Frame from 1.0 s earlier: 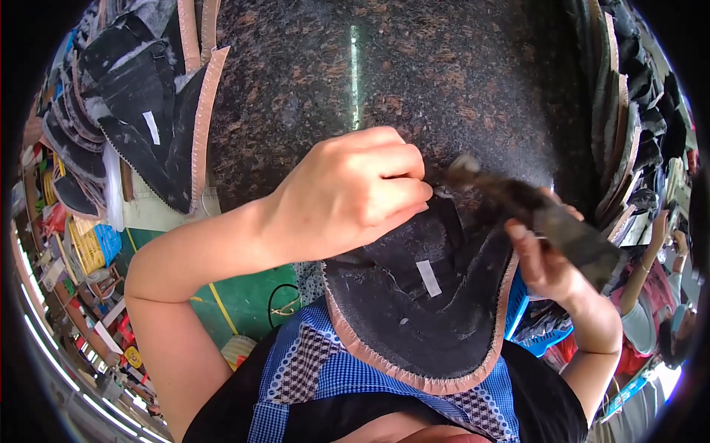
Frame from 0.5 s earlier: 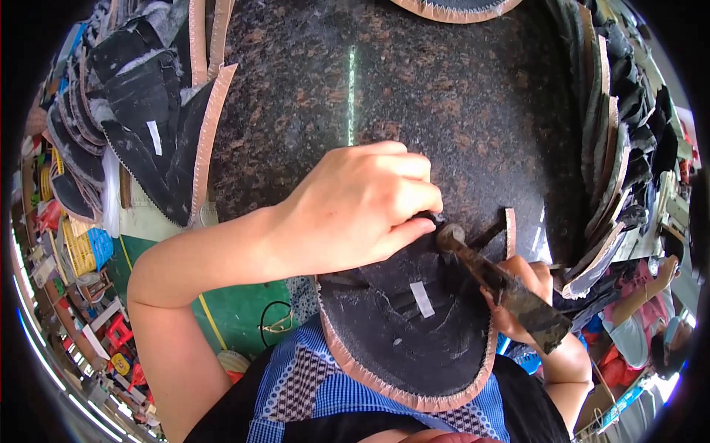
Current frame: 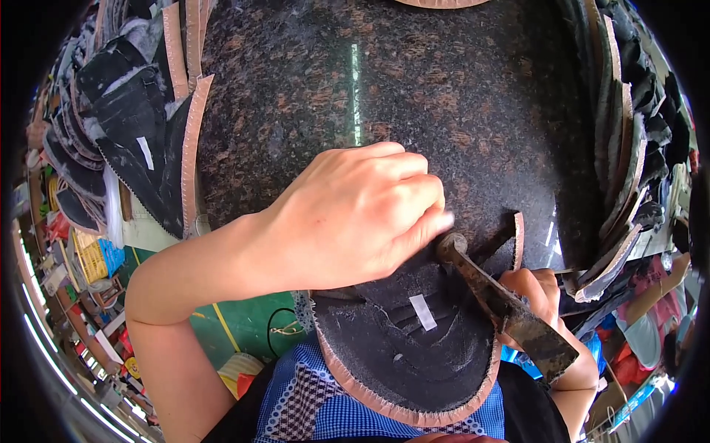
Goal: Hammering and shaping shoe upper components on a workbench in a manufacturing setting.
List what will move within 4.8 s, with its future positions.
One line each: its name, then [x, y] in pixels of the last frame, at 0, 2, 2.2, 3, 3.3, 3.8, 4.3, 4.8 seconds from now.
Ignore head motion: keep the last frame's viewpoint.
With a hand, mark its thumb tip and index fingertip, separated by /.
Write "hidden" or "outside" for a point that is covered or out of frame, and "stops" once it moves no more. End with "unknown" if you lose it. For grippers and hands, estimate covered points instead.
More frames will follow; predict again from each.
metal cobbler's hammer: [506, 307] [522, 236] [493, 280] [532, 267] [472, 299] [459, 295] [462, 279] [464, 268]
black shoe upper with tan trim: [413, 327] [413, 329] [413, 331] [405, 332] [400, 338] stops
left hand: [426, 221]/[418, 210] [400, 240]/[408, 225] [394, 248]/[401, 236] [372, 258]/[383, 246] [374, 252]/[381, 238] [354, 256]/[361, 241] [353, 261]/[352, 247] [356, 259]/[349, 249]
right hand: [487, 318]/[498, 294] [504, 264]/[500, 250] [502, 280]/[498, 264] [487, 275]/[490, 255] [475, 297]/[491, 275] [468, 287]/[468, 267] [462, 288]/[449, 269] [453, 280]/[454, 270]

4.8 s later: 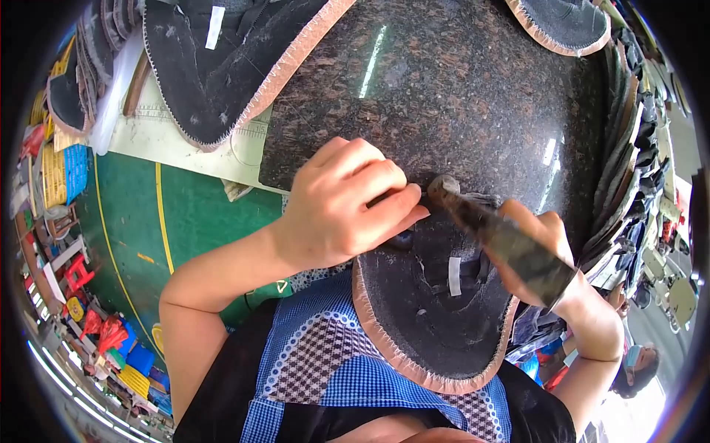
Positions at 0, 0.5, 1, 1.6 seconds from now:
metal cobbler's hammer: [501, 238] [497, 243] [519, 258] [542, 192]
left hand: [407, 211]/[415, 195] [405, 214]/[412, 198] [414, 219]/[419, 211] [418, 226]/[443, 214]
right hand: [489, 247]/[493, 238] [489, 257]/[490, 249] [486, 255]/[493, 240] [515, 221]/[512, 203]

